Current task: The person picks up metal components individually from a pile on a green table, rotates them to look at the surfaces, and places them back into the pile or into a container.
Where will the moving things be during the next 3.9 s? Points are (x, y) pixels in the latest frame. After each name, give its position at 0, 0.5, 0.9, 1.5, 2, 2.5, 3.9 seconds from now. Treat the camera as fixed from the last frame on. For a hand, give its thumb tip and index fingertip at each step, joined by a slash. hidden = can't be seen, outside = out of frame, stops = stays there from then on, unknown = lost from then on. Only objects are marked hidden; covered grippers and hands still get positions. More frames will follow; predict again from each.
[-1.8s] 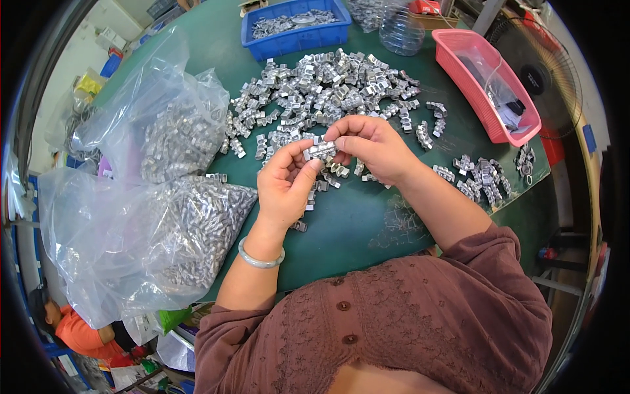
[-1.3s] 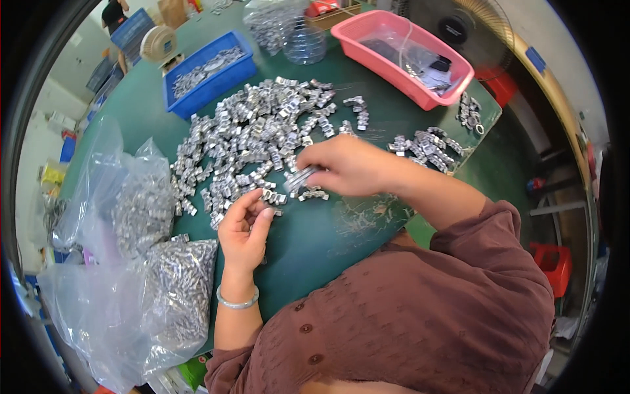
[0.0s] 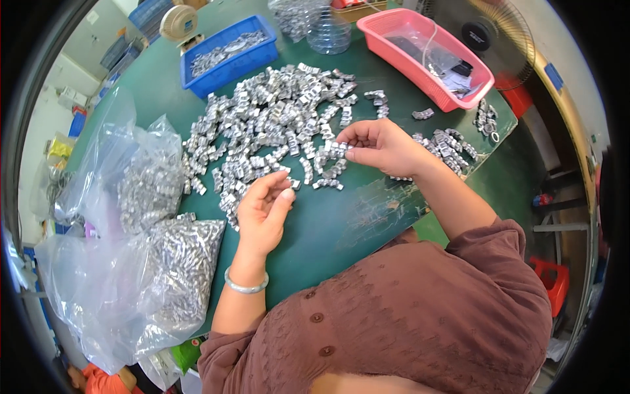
silver metal link piece: (336, 150) (291, 181) (294, 180) (294, 179) (286, 176) (293, 179) (280, 213)
left hand: (288, 192)/(284, 173) (289, 192)/(284, 170) (287, 194)/(281, 172) (288, 192)/(282, 172) (282, 190)/(275, 172) (269, 191)/(277, 185) (270, 184)/(280, 184)
right hand: (349, 154)/(341, 145) (303, 187)/(287, 175) (305, 190)/(288, 175) (303, 192)/(285, 174) (303, 186)/(287, 167) (306, 180)/(293, 170) (310, 162)/(297, 156)

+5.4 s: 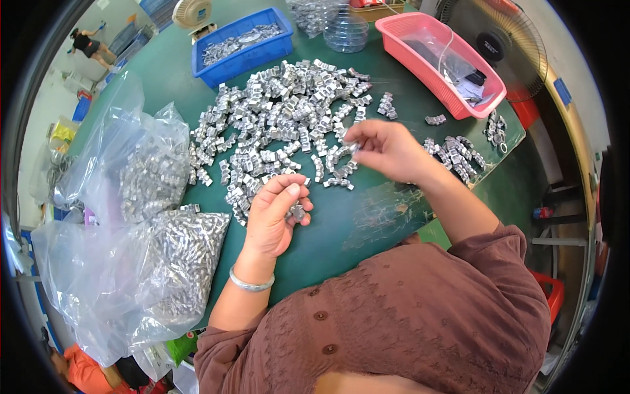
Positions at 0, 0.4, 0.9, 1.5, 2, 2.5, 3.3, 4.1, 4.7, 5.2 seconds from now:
silver metal link piece: (296, 211) (296, 214) (296, 218) (295, 216) (298, 213) (296, 211) (298, 212) (303, 217) (307, 221) (310, 226)
silver metal link piece: (348, 150) (309, 183) (311, 190) (311, 185) (302, 189) (301, 191) (280, 194) hidden hidden hidden
silver metal link piece: (388, 111) (388, 111) (388, 111) (388, 111) (388, 111) (389, 111) (376, 107) (315, 183) (321, 186) (426, 148)
left hand: (293, 186)/(301, 180) (305, 190)/(304, 184) (295, 191)/(306, 188) (289, 189)/(299, 184) (294, 190)/(300, 171) (289, 194)/(292, 170) (291, 193)/(291, 180) (296, 187)/(305, 184) (299, 188)/(309, 193) (308, 195)/(321, 193)
right hand: (358, 157)/(349, 142) (318, 195)/(311, 158) (327, 174)/(315, 175) (330, 174)/(318, 171) (327, 198)/(318, 188) (396, 119)/(387, 97) (387, 115)/(382, 102) (333, 189)/(322, 169) (339, 191)/(329, 176) (434, 158)/(433, 146)

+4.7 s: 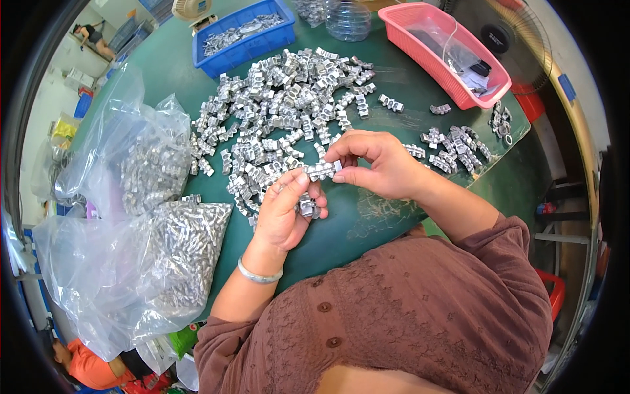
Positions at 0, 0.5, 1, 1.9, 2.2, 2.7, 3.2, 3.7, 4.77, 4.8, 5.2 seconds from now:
silver metal link piece: (308, 207) (312, 212) (307, 209) (310, 210) (321, 205) (317, 210) (314, 205) (315, 211) (317, 213) (315, 213) (306, 203)
silver metal link piece: (322, 170) (429, 134) (439, 136) (437, 137) (437, 137) (437, 137) (437, 137) (437, 137) hidden hidden hidden
silver metal link piece: (391, 103) (391, 103) (391, 103) (391, 103) (391, 103) (391, 103) (391, 103) (391, 103) (323, 177) (322, 178) (299, 162)
silver metal link piece: (440, 109) (440, 109) (440, 109) (415, 102) (359, 154) (329, 171) (317, 163) (435, 112) (440, 125) stops
left hand: (300, 174)/(310, 178) (309, 180)/(322, 179) (303, 178)/(315, 176) (306, 180)/(319, 178) (324, 173)/(332, 168) (320, 178)/(323, 185) (310, 171)/(316, 180) (315, 179)/(325, 178) (310, 174)/(330, 180) (310, 175)/(330, 181) (294, 171)/(294, 171)
right hand: (341, 177)/(331, 161) (438, 145)/(437, 132) (447, 150)/(449, 140) (423, 106)/(415, 101) (368, 139)/(357, 143) (318, 156)/(313, 159) (334, 159)/(326, 160) (441, 115)/(435, 110) (334, 166)/(317, 154) (328, 173)/(311, 161) (321, 174)/(307, 160)

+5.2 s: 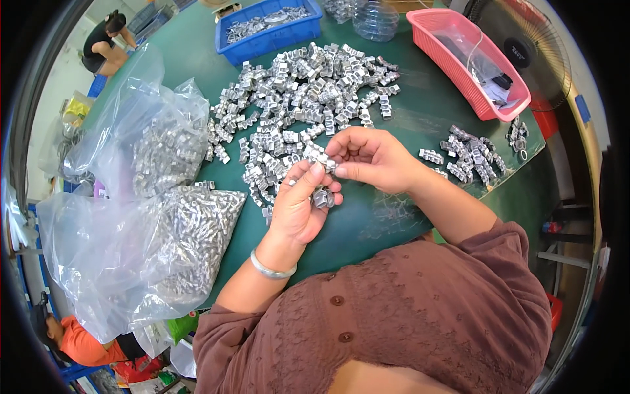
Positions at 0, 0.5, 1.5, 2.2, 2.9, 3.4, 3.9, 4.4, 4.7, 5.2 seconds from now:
silver metal link piece: (323, 199) (317, 200) (317, 201) (318, 202) (317, 202) (315, 200) (328, 211) (318, 202) (314, 202) (314, 200)
silver metal link piece: (320, 158) (326, 160) (325, 158) (327, 158) (317, 166) (305, 171) hidden hidden hidden hidden
left hand: (314, 166)/(314, 166) (304, 164)/(320, 168) (306, 165)/(323, 169) (307, 166)/(327, 168) (299, 171)/(320, 144) (307, 169)/(315, 161) (332, 173)/(345, 173) (322, 170)/(320, 162) (313, 167)/(316, 164) (313, 164)/(317, 162)
right hand: (341, 172)/(329, 156) (347, 159)/(334, 152) (347, 152)/(334, 150) (349, 152)/(337, 148) (363, 144)/(357, 134) (366, 147)/(364, 138) (354, 155)/(345, 142) (358, 162)/(347, 148) (358, 159)/(342, 144) (357, 157)/(342, 146)

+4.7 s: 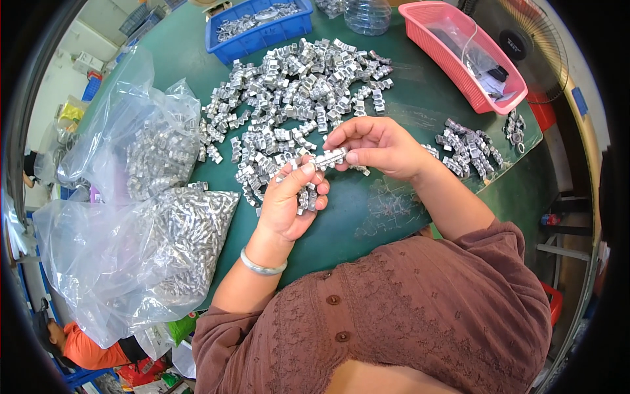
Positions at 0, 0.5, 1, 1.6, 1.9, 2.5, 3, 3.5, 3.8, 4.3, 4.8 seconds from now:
silver metal link piece: (307, 200) (307, 198) (313, 199) (305, 197) (302, 197) (321, 206) (322, 205) (316, 204) (316, 204) (312, 200) (304, 200)
silver metal link piece: (330, 159) (329, 160) (328, 153) (309, 162) (304, 170) hidden hidden hidden hidden hidden hidden
silver metal link piece: (346, 144) (346, 144) (346, 144) (346, 144) (346, 143) (339, 167) (325, 162) (328, 157) (329, 158) (319, 166) (303, 172)
left hand: (306, 165)/(309, 162) (305, 162)/(310, 159) (310, 166)/(313, 160) (291, 171)/(302, 145) (284, 173)/(302, 149) (318, 175)/(326, 169) (324, 170)/(326, 164) (316, 170)/(319, 164) (316, 170)/(319, 165) (303, 162)/(313, 158) (284, 162)/(304, 159)
right hand: (351, 156)/(335, 141) (350, 154)/(334, 142) (349, 147)/(336, 136) (362, 133)/(353, 125) (362, 142)/(356, 131) (350, 157)/(339, 148) (342, 173)/(326, 153) (346, 153)/(329, 145) (346, 152)/(328, 146) (346, 160)/(332, 143) (375, 142)/(365, 138)

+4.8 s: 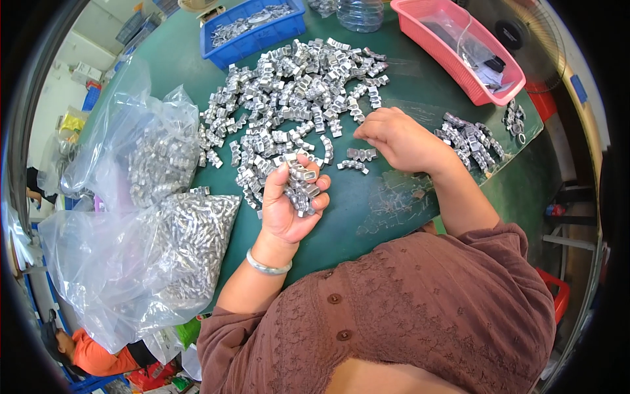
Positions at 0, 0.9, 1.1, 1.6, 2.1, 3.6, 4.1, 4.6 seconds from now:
silver metal link piece: (302, 201) (315, 203) (317, 201) (320, 201) (319, 200) (72, 84) hidden hidden
silver metal link piece: (361, 155) (346, 150) (342, 149) (340, 158) (326, 163) hidden hidden hidden
left hand: (280, 165)/(300, 161) (311, 178)/(313, 160) (315, 173)/(318, 155) (319, 178)/(318, 160) (317, 173)/(317, 151) (62, 65)/(64, 67) (110, 123)/(107, 123) (281, 133)/(282, 125)
right hand: (372, 140)/(361, 136) (366, 148)/(362, 153) (360, 145)/(355, 152) (358, 153)/(348, 159) (352, 166)/(338, 157) (358, 149)/(350, 136) (362, 139)/(357, 130) (364, 164)/(363, 153)

